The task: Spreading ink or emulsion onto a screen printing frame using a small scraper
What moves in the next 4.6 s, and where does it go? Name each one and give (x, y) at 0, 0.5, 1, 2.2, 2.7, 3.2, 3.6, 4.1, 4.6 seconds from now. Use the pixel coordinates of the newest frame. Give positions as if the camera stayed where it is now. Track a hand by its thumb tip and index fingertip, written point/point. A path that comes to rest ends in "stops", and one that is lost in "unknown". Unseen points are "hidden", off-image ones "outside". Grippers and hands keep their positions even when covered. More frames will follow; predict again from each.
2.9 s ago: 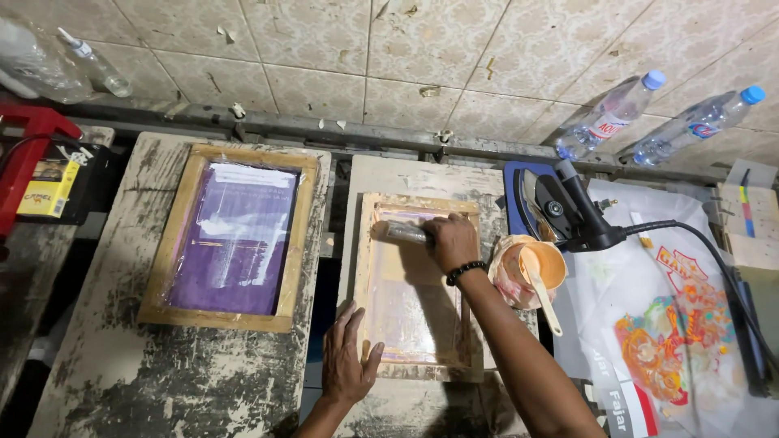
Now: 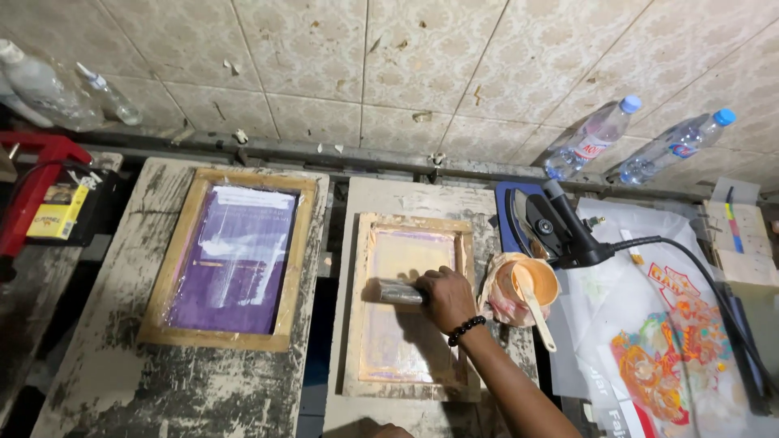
small metal squeegee scraper: (404, 292) (408, 290) (401, 321) (404, 323) (404, 317) (404, 261) (397, 346) (450, 304) (483, 281)
right hand: (426, 295)/(422, 295) (426, 286)/(420, 282) (420, 312)/(417, 311) (423, 312)/(416, 312) (418, 313)/(412, 306) (424, 260)/(414, 255) (421, 336)/(417, 340) (452, 315)/(468, 279) (487, 291)/(493, 265)

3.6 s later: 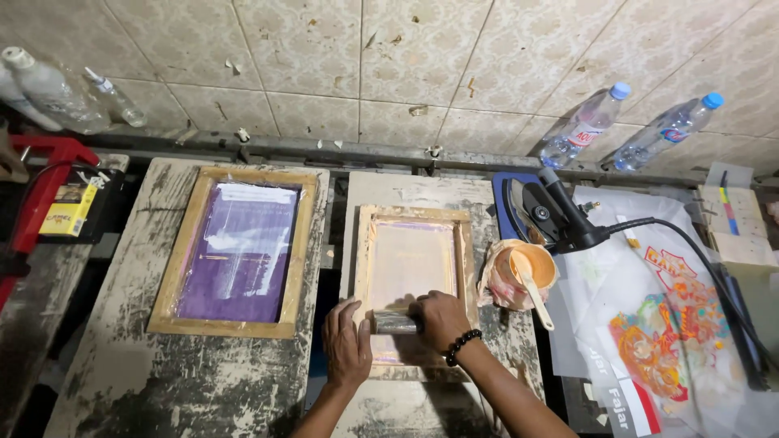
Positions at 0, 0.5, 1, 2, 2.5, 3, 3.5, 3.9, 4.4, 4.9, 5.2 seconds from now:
small metal squeegee scraper: (398, 322) (447, 278) (478, 251) (465, 243) (424, 272) (415, 250) (402, 230) (409, 252) (404, 287) (406, 291) (421, 234)
left hand: (363, 318)/(360, 300) (390, 380)/(388, 359) (390, 377)/(389, 355) (394, 368)/(389, 349) (392, 355)/(379, 327) (386, 318)/(370, 292) stops
right hand: (420, 311)/(417, 316) (450, 287)/(464, 254) (482, 260)/(488, 236) (468, 247)/(472, 232) (426, 281)/(433, 256) (422, 260)/(419, 230) (420, 234)/(410, 221) (429, 247)/(421, 242) (423, 281)/(417, 279) (423, 290)/(417, 284) (437, 235)/(429, 230)

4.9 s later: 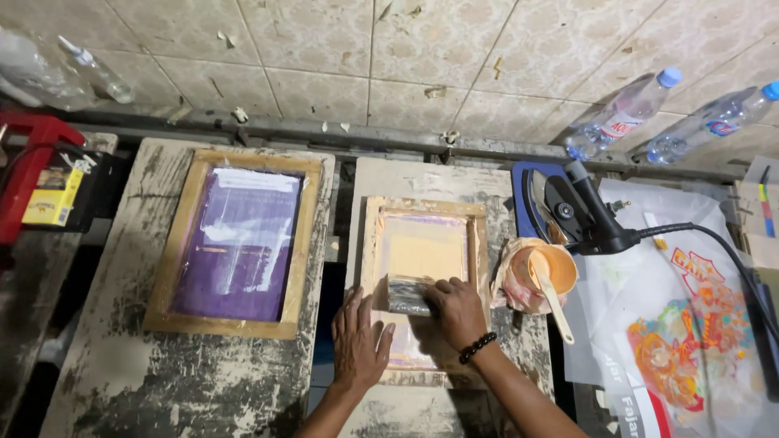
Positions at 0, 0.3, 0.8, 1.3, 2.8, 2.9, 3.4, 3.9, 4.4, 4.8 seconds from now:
small metal squeegee scraper: (413, 296) (430, 233) (422, 259) (419, 302) (409, 289) (414, 285) (409, 289) (406, 293) (409, 258) (410, 273)
left hand: (389, 324)/(372, 295) (389, 324)/(372, 295) (389, 324)/(371, 296) (372, 324)/(366, 299) stops
right hand: (431, 294)/(425, 288) (448, 235)/(439, 230) (443, 258)/(436, 253) (438, 305)/(433, 301) (427, 290)/(419, 279) (433, 282)/(423, 272) (428, 285)/(421, 279) (423, 295)/(416, 282) (425, 259)/(417, 250) (427, 269)/(418, 260)

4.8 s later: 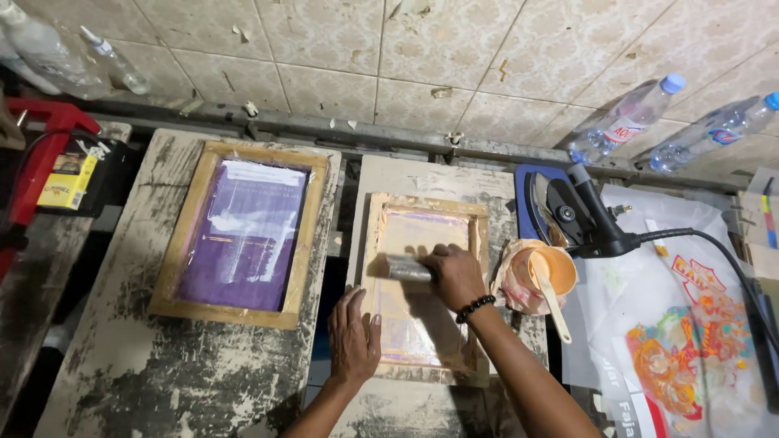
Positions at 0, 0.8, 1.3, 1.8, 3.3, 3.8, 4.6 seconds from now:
small metal squeegee scraper: (411, 269) (405, 250) (413, 261) (415, 253) (414, 248) (413, 259) (412, 262)
right hand: (428, 265)/(419, 257) (423, 249)/(415, 243) (427, 260)/(422, 254) (434, 252)/(426, 247) (431, 243)/(426, 244) (427, 255)/(426, 251) (430, 264)/(427, 262)

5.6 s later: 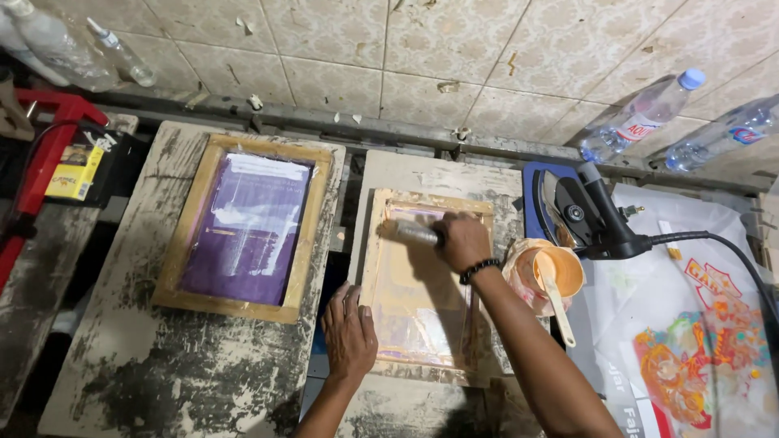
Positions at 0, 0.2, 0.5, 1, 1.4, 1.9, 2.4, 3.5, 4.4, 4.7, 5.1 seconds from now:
small metal squeegee scraper: (419, 234) (417, 246) (413, 316) (410, 296) (413, 232) (416, 264) (423, 256) (412, 297) (410, 317) (417, 249) (420, 253)
right hand: (440, 232)/(435, 236) (436, 244)/(435, 244) (430, 310)/(424, 310) (433, 298)/(423, 288) (433, 232)/(427, 230) (436, 265)/(428, 255) (442, 255)/(433, 248) (427, 294)/(424, 285) (427, 313)/(424, 313) (431, 255)/(428, 247) (447, 248)/(433, 246)

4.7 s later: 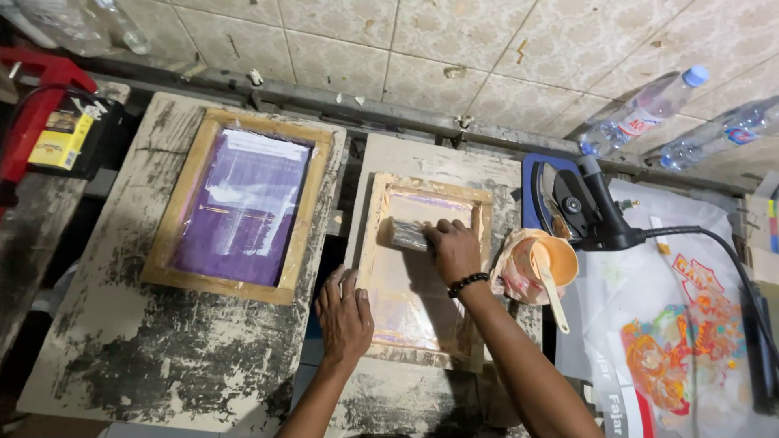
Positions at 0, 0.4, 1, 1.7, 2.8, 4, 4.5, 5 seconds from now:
small metal squeegee scraper: (413, 236) (416, 240) (411, 308) (422, 240) (417, 266) (409, 287) (410, 277) (422, 245)
right hand: (427, 242)/(424, 234) (443, 235)/(429, 232) (424, 301)/(420, 300) (444, 240)/(431, 231) (432, 261)/(427, 258) (424, 283)/(420, 279) (427, 275)/(421, 263) (439, 245)/(436, 243)

